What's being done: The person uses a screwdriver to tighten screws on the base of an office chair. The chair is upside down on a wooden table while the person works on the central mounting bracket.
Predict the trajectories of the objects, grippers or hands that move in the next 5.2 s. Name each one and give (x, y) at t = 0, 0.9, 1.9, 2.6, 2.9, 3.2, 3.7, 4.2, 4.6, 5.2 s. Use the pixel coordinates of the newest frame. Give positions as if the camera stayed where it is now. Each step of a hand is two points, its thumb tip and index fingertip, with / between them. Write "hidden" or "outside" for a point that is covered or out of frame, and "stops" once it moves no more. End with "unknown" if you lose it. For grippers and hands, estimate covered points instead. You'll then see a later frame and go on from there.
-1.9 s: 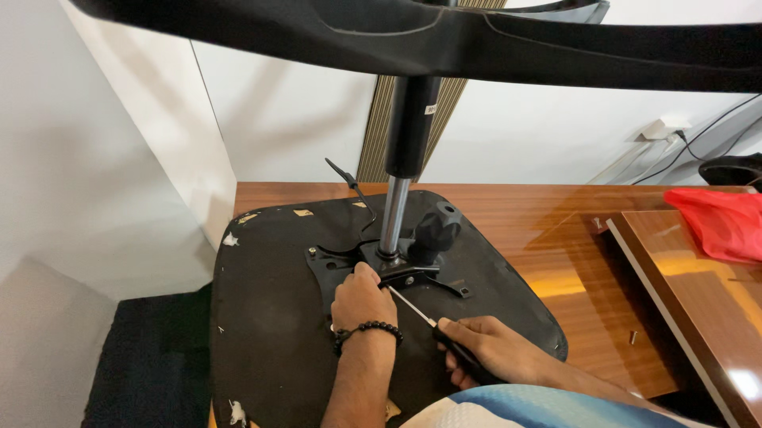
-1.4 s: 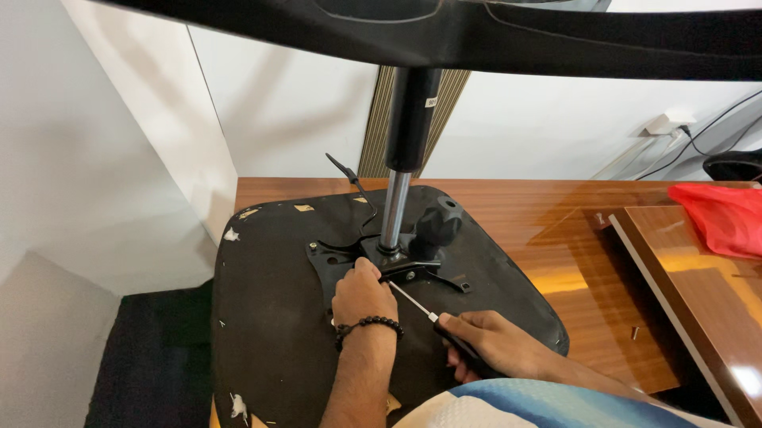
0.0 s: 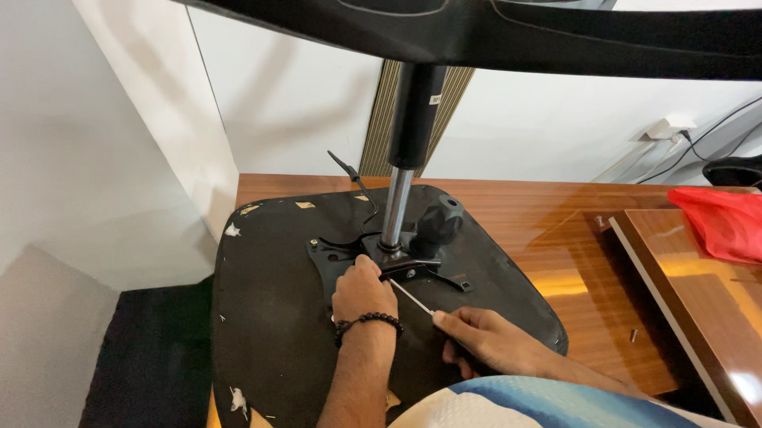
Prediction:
black-handled screwdriver: (441, 321) (435, 326) (438, 318) (437, 318) (436, 320) (436, 318) (439, 321) (436, 322) (438, 318) (433, 282)
right hand: (439, 316)/(446, 344) (434, 309)/(438, 344) (432, 318)/(437, 332) (431, 330)/(446, 334) (436, 319)/(445, 345) (430, 328)/(444, 334) (438, 308)/(435, 342) (436, 316)/(438, 343) (428, 326)/(447, 351) (420, 290)/(419, 271)

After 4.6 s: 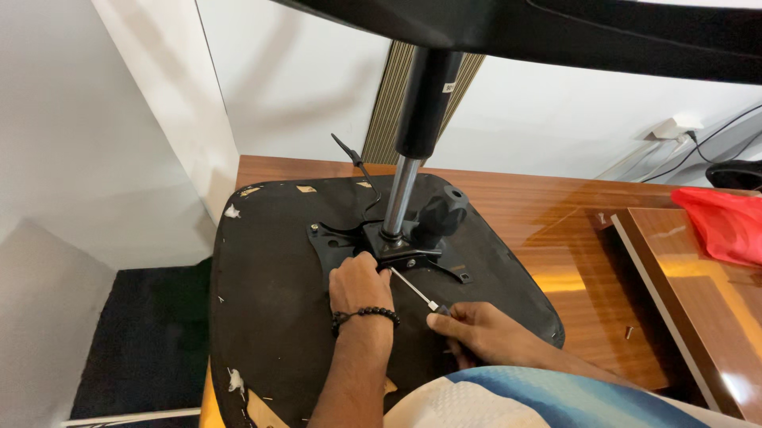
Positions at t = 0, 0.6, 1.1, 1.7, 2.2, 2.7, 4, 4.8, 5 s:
black-handled screwdriver: (441, 310) (436, 274) (434, 261) (437, 259) (466, 255) (482, 274) (508, 334) (495, 339) (494, 340)
black office chair: (391, 239) (388, 242) (389, 239) (393, 242) (410, 246) (424, 263) stops
left hand: (387, 270)/(372, 268) (384, 272)/(371, 273) (384, 270)/(370, 273) (387, 270)/(374, 275) (413, 277)/(397, 292) (425, 294)/(400, 299) (424, 299)/(396, 297) stops
right hand: (430, 319)/(448, 343) (423, 282)/(423, 263) (421, 268)/(431, 260) (424, 268)/(439, 263) (453, 271)/(467, 263) (466, 292)/(484, 283) (501, 358)/(500, 331) (488, 356)/(503, 344) (484, 355)/(519, 348)

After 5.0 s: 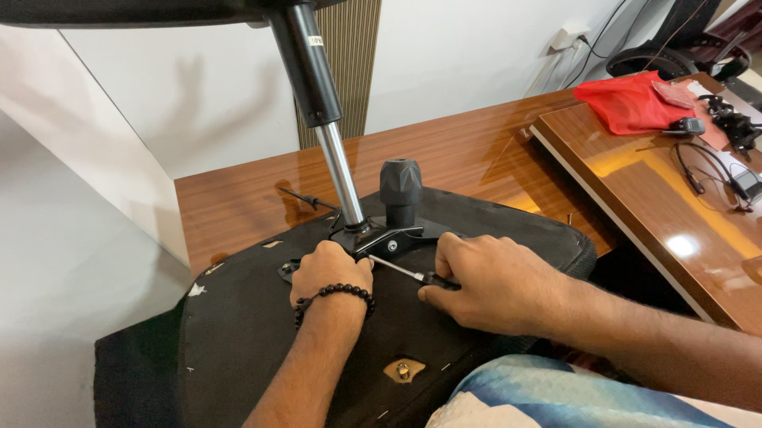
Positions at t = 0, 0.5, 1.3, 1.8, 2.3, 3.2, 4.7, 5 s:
black-handled screwdriver: (433, 281) (429, 279) (421, 284) (425, 282) (430, 279) (440, 242) (437, 255) (433, 243)
left hand: (370, 261)/(344, 272) (386, 263)/(349, 270) (366, 255)/(346, 257) (380, 262)/(349, 261) (372, 258)/(374, 258) (386, 256)/(377, 256) (393, 256)/(383, 254) (390, 253)/(384, 250)
right hand: (426, 297)/(458, 281) (420, 292)/(452, 278) (416, 287)/(419, 283) (419, 298)/(438, 278) (419, 297)/(426, 271) (448, 273)/(423, 226) (449, 298)/(440, 247) (467, 271)/(442, 229)

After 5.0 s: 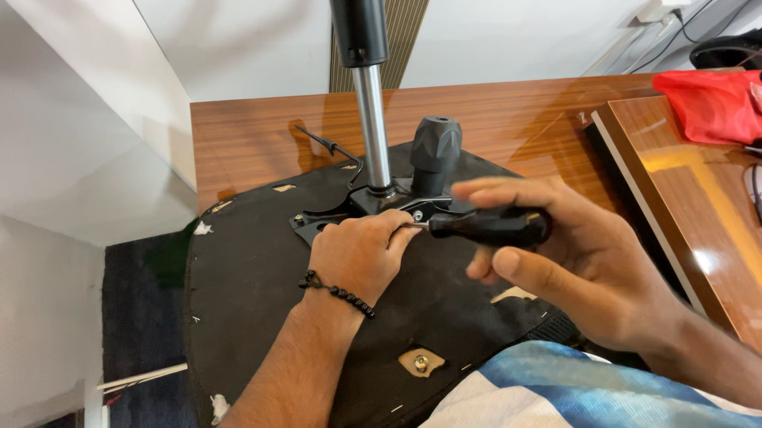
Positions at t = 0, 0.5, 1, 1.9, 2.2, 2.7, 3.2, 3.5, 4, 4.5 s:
black-handled screwdriver: (476, 226) (468, 257) (478, 237) (466, 248) (463, 240) (468, 239) (461, 223) (475, 216) stops
left hand: (415, 226)/(408, 221) (411, 233)/(413, 229) (413, 231)/(410, 224) (423, 238)/(403, 228) (417, 238)/(407, 235) (419, 235)/(409, 229) (419, 231)/(408, 229) (427, 234)/(396, 216) (407, 229)/(397, 220) (396, 226)/(396, 217)
right hand: (514, 265)/(489, 211) (489, 311)/(463, 251) (491, 268)/(502, 220) (477, 285)/(496, 227) (493, 282)/(480, 221) (498, 277)/(484, 214) (496, 259)/(492, 198) (500, 232)/(530, 180) (509, 220)/(538, 175) (506, 203)/(535, 170)

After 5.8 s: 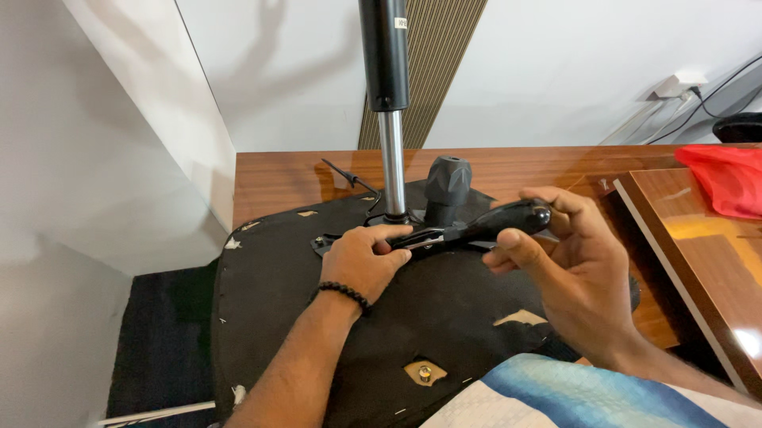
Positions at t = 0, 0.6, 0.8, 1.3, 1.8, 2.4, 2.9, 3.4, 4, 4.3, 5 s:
black-handled screwdriver: (482, 227) (477, 235) (476, 241) (470, 237) (466, 240) (459, 253) (471, 235) (498, 240) (487, 244) stops
left hand: (408, 254)/(407, 230) (401, 252)/(401, 230) (401, 253)/(401, 231) (398, 251)/(401, 229) (397, 250)/(400, 230) (410, 252)/(398, 234) (416, 248)/(397, 229) (418, 246)/(381, 219) (428, 249)/(382, 217) (435, 245)/(390, 221) (422, 245)/(391, 222)
right hand: (516, 240)/(526, 197) (488, 247)/(517, 217) (492, 258)/(499, 207) (490, 269)/(493, 211) (493, 269)/(494, 217) (479, 281)/(501, 239) (513, 239)/(522, 208) (539, 238)/(554, 211) (517, 253)/(537, 222) (512, 255)/(508, 212) (505, 267)/(514, 220)

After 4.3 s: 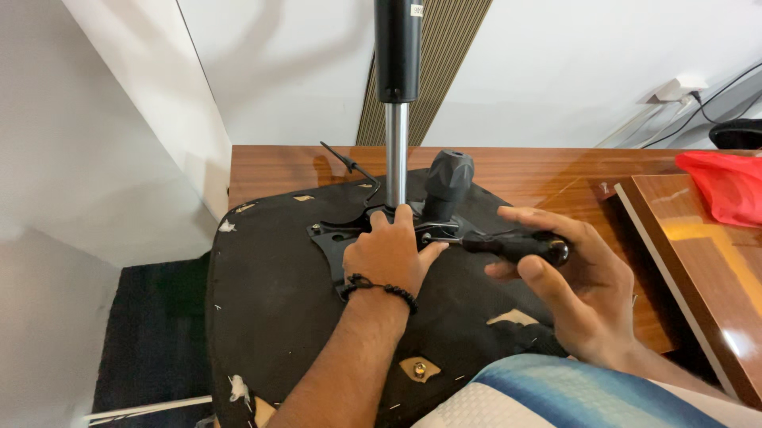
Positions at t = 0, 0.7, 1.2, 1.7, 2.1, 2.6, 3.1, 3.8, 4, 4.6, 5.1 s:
black-handled screwdriver: (500, 245) (499, 245) (500, 243) (499, 245) (501, 244) (500, 245) (501, 245) (503, 235) (505, 231) stops
left hand: (444, 247)/(399, 220) (431, 246)/(399, 221) (428, 246)/(399, 218) (425, 245)/(399, 218) (433, 247)/(402, 217) (429, 244)/(404, 217) (438, 248)/(400, 223) (436, 246)/(401, 220) (435, 246)/(401, 221) stops
right hand: (531, 261)/(528, 216) (522, 273)/(534, 225) (531, 264)/(536, 222) (533, 271)/(539, 231) (540, 268)/(543, 225) (543, 268)/(546, 228) (542, 263)/(541, 231) (548, 252)/(551, 207) (542, 239)/(557, 204) (539, 238)/(573, 206) (534, 243)/(556, 197)

